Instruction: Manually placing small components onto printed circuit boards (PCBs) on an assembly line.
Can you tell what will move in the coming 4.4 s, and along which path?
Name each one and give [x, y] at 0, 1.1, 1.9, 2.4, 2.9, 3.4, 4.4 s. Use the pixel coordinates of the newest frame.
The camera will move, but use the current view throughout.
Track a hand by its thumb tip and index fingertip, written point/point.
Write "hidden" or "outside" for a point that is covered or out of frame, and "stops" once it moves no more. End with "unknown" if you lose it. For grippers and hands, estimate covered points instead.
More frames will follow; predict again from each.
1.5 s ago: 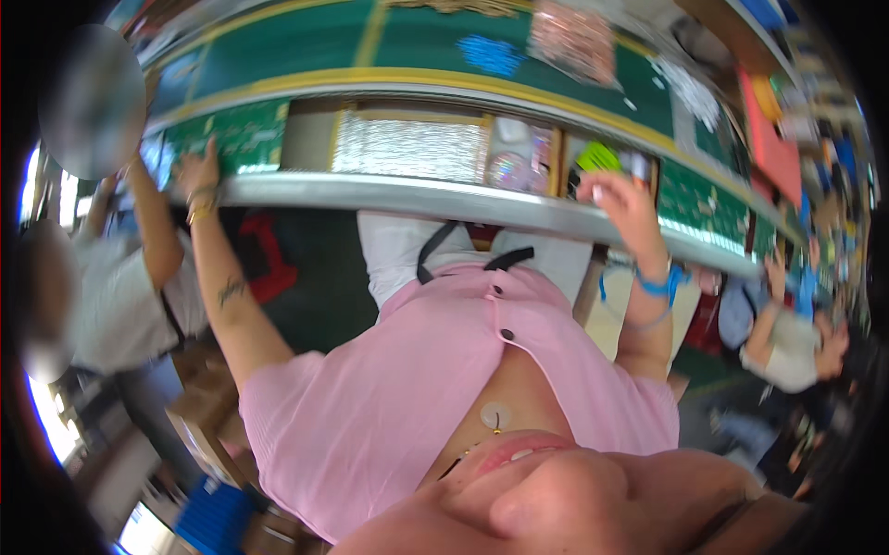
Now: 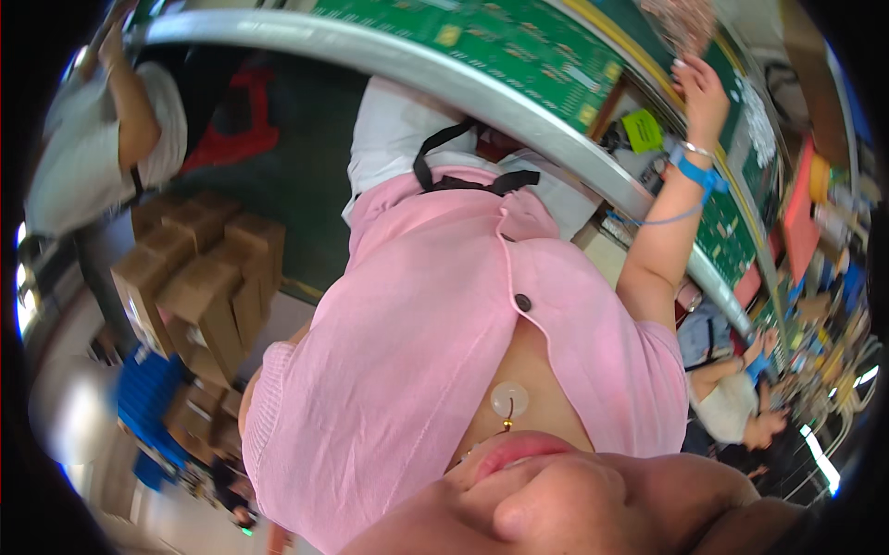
copper jumper wire: hidden [658, 57] [585, 78] [573, 73] [582, 78] stops
left hand: [368, 287]/[370, 287] [312, 180]/[314, 190] outside [504, 3]/outside outside [547, 37]/[547, 28] [572, 30]/[566, 21]
right hand: [682, 66]/[682, 58] [667, 72]/[662, 65] [595, 101]/[597, 90] [581, 100]/[578, 86] [614, 114]/[604, 84] [673, 42]/[676, 46] [638, 72]/[641, 64]

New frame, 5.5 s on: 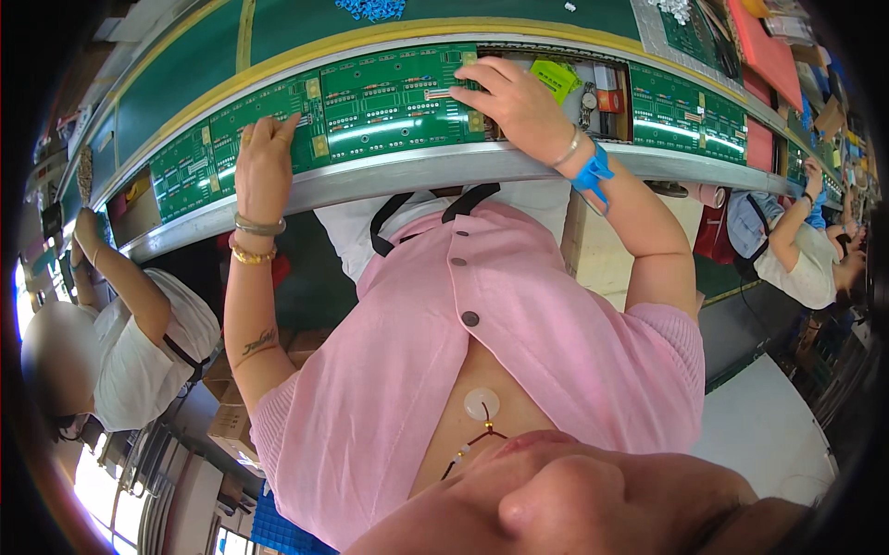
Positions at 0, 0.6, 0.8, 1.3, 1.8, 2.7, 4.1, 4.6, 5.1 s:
green circuit board: [400, 99] [461, 92] stops
green circuit board: [264, 132] [315, 117] stops
copper jumper wire: [440, 92] [505, 90] [505, 90] [505, 90] [505, 90] hidden hidden hidden hidden
copper jumper wire: hidden hidden hidden hidden [514, 15] [499, 88] hidden hidden hidden
copper jumper wire: hidden hidden hidden hidden hidden hidden hidden [425, 13] [444, 3]
left hand: [290, 135]/[303, 110] [341, 130]/[359, 102] [390, 95]/[389, 82] [446, 67]/[443, 66] [434, 67]/[427, 64] [331, 11]/[329, 5] [334, 14]/[336, 5] [340, 26]/[345, 17] [344, 40]/[349, 33]
right hand: [487, 106]/[458, 95] outside outside [548, 2]/[550, 0] [541, 24]/[537, 14] [539, 107]/[518, 90] outside [472, 25]/[460, 18] [487, 9]/[472, 8]

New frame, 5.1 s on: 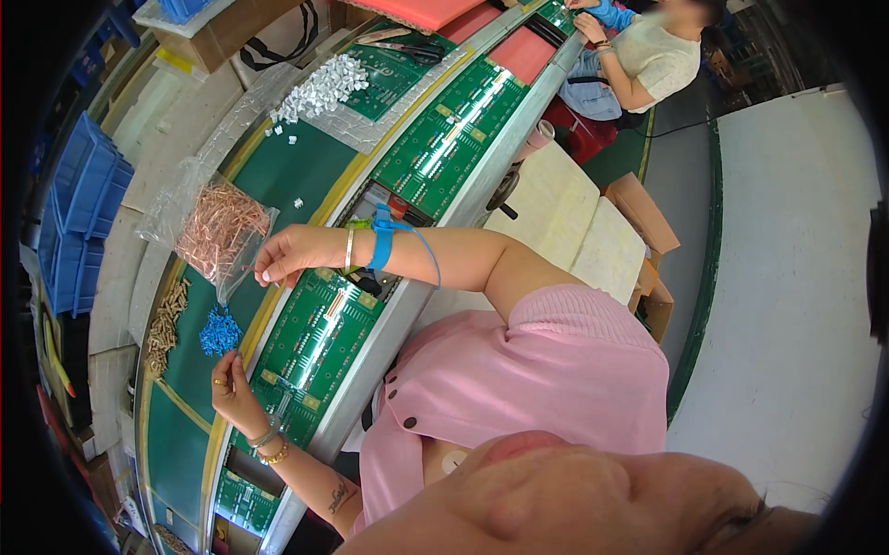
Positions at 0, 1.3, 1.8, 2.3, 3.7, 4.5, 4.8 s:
copper jumper wire: [251, 268] [259, 247] [270, 195] [263, 201] [259, 271] stops
left hand: [235, 362]/[232, 354] [263, 384]/[260, 375] [262, 358]/[258, 353] [284, 356]/[278, 354] [181, 307]/[179, 305] [301, 306]/[295, 297] [329, 283]/[320, 277]
right hand: [266, 279]/[261, 282] [277, 267]/[268, 267] [293, 196]/[278, 194] [284, 202]/[272, 201] [301, 137]/[303, 128] [314, 193]/[309, 186] [312, 186]/[309, 178]

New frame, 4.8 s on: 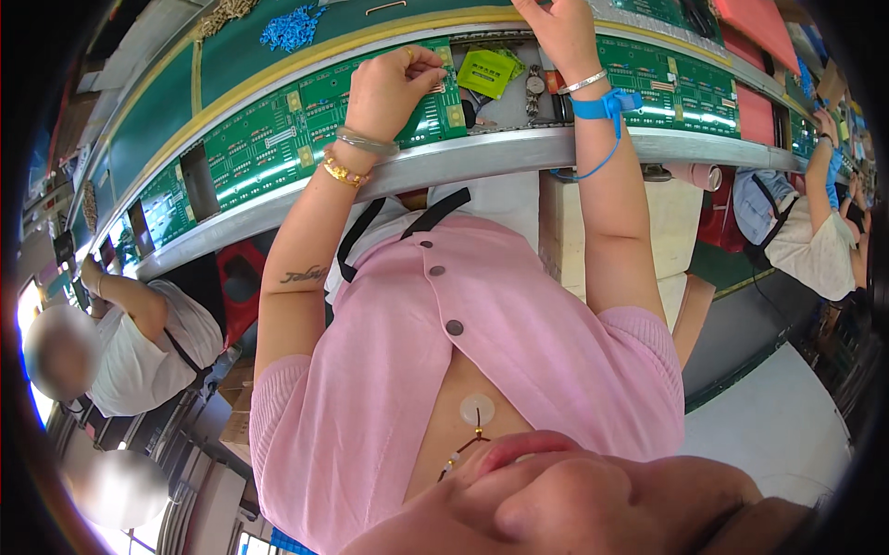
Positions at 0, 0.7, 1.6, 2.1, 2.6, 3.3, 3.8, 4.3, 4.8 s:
green circuit board: [382, 104] [382, 104] [382, 104] [382, 104] [382, 104] [382, 104] [404, 97] [344, 116] [344, 116]
green circuit board: [257, 150] [257, 150] [257, 150] [257, 150] [257, 150] [257, 150] [292, 137] [263, 153] [263, 153]
copper jumper wire: [385, 7] [385, 7] [385, 7] [385, 7] [385, 7] [385, 7] [385, 7] [383, 12] [333, 92]
left hand: [435, 76]/[431, 66] [444, 77]/[438, 70] [241, 224]/[244, 218] [377, 354]/[381, 355] [429, 352]/[430, 352] [240, 229]/[216, 212] [262, 199]/[247, 179] [294, 40]/[283, 35] [270, 60]/[263, 60]
right hand: outside outside [445, 76]/[445, 69] [410, 240]/[403, 228] [382, 275]/[383, 264] [465, 70]/[457, 64] outside [407, 6]/outside [361, 86]/[354, 78]

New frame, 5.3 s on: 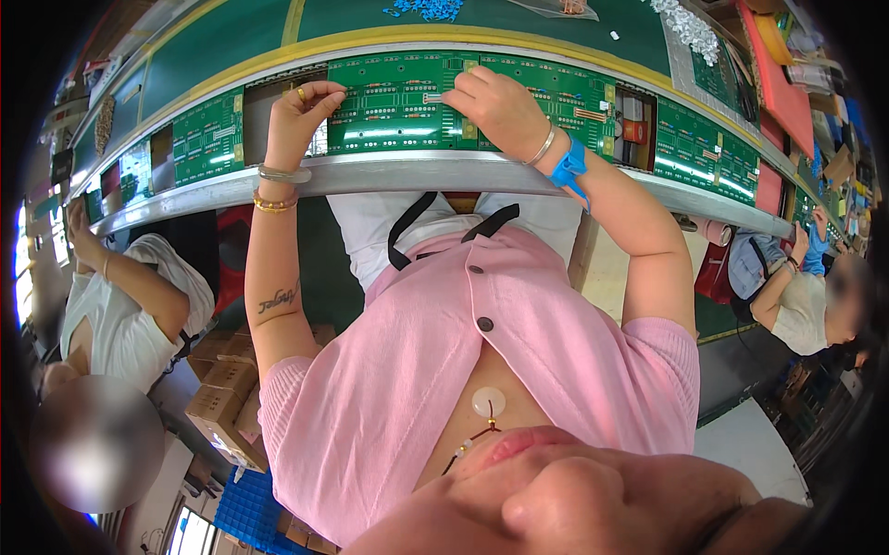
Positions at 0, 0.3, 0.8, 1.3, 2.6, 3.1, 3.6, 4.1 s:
copper jumper wire: [438, 97] [475, 99] [475, 99] [475, 99] [475, 99] hidden hidden hidden
copper jumper wire: hidden hidden hidden hidden [512, 32] [475, 97] stops
left hand: [341, 96]/[342, 88] [341, 98]/[344, 90] [389, 94]/[390, 87] [456, 77]/[455, 73] [395, 14]/[389, 9] [376, 73]/[378, 63] [375, 87]/[377, 79] [396, 85]/[396, 80]
right hand: [468, 112]/[450, 103] [502, 112]/[467, 99] outside outside [520, 46]/[526, 39] [499, 102]/[490, 92] [506, 113]/[484, 102] [518, 2]/[524, 0]

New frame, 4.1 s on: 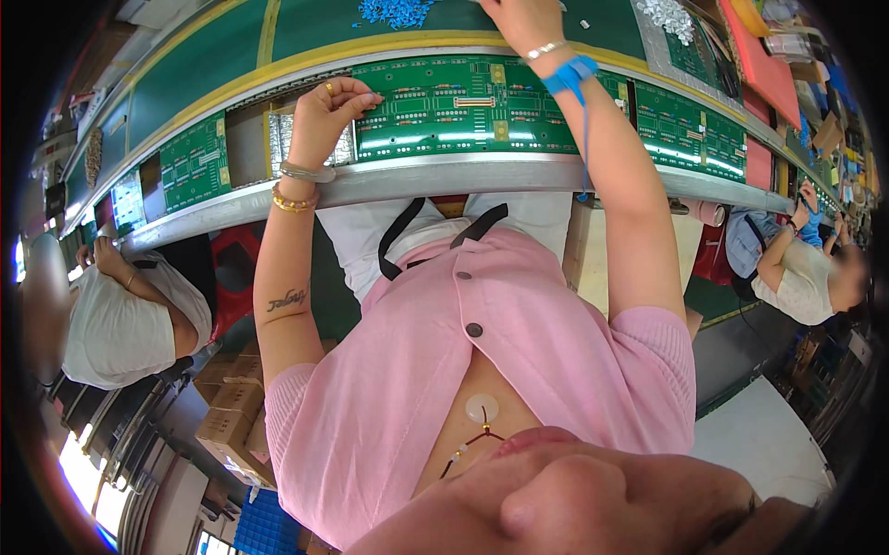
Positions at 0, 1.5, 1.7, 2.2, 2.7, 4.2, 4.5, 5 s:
left hand: [370, 97]/[370, 92] [347, 32]/[342, 25] [350, 42]/[344, 37] [333, 87]/[337, 77] [323, 94]/[325, 86] [368, 92]/[367, 88] [372, 94]/[369, 89] outside
right hand: [483, 2]/outside [494, 107]/[483, 95] [496, 110]/[479, 98] [498, 121]/[477, 99] [536, 4]/[547, 1] [580, 18]/[580, 17] [579, 18]/[578, 17] [578, 15]/[575, 3]

